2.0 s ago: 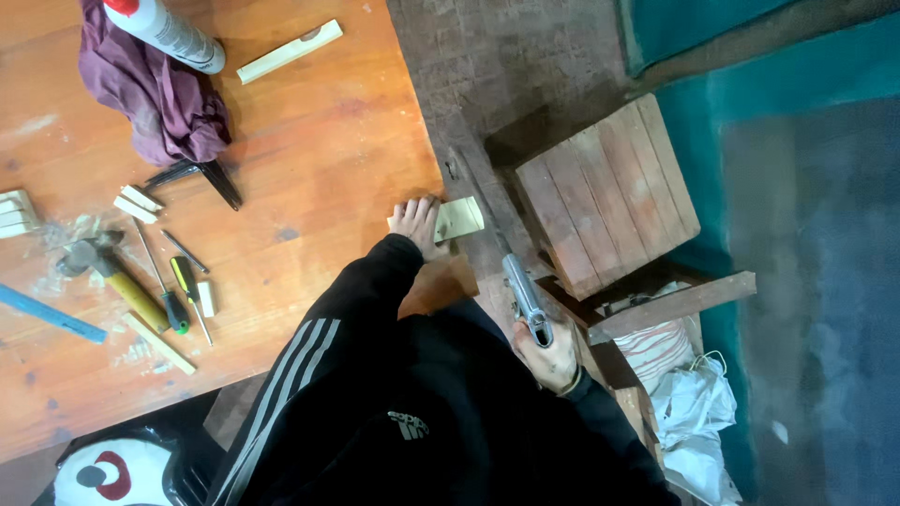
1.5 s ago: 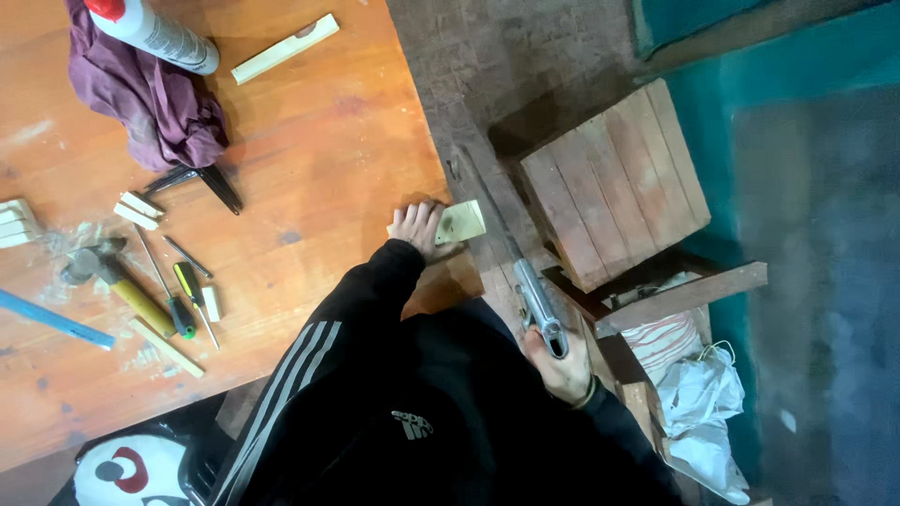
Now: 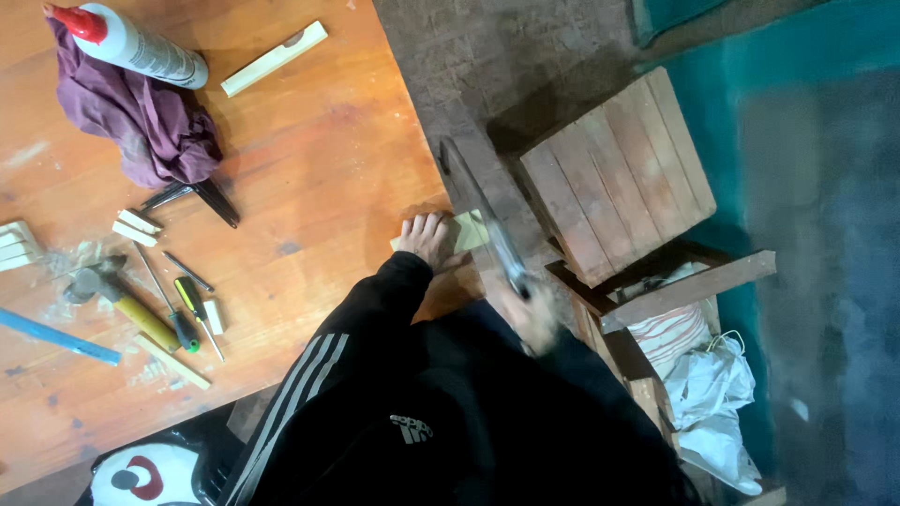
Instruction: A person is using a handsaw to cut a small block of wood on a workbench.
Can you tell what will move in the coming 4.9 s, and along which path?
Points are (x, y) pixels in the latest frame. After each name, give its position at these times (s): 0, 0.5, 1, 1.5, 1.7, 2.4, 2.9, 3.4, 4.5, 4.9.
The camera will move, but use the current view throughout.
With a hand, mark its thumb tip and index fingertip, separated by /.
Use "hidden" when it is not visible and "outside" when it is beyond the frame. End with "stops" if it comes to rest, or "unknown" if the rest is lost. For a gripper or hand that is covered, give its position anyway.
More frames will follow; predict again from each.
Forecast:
metal hacksaw: (487, 219) (485, 214) (504, 240) (508, 249) (479, 208) (495, 228) (502, 235) (505, 244) (503, 251) (487, 213)
right hand: (497, 288)/(508, 307) (489, 278)/(497, 279) (515, 311)/(538, 315) (516, 326)/(539, 322) (489, 286)/(500, 283) (515, 308)/(514, 331) (531, 303)/(522, 340) (551, 293)/(537, 333) (540, 309)/(524, 352) (515, 263)/(506, 306)

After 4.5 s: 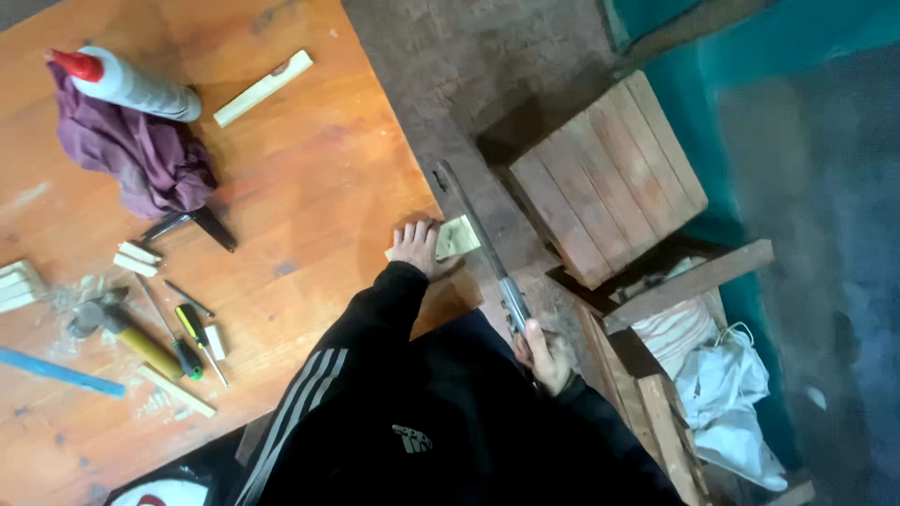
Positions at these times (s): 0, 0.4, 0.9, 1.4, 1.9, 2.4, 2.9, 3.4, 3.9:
metal hacksaw: (492, 259) (473, 223) (462, 202) (463, 205) (463, 210) (466, 215) (470, 212) (490, 225) (494, 238)
left hand: (458, 258)/(436, 228) (453, 262)/(435, 228) (455, 254)/(436, 227) (455, 256)/(437, 227) (455, 263)/(434, 229) (447, 253)/(433, 238) (454, 259)/(429, 235) (439, 249)/(430, 229) (428, 246)/(431, 230)
right hand: (532, 313)/(521, 357) (504, 270)/(500, 313) (485, 235)/(483, 281) (491, 250)/(495, 295) (496, 252)/(495, 297) (491, 260)/(496, 298) (503, 252)/(502, 292) (527, 255)/(523, 306) (522, 288)/(527, 326)

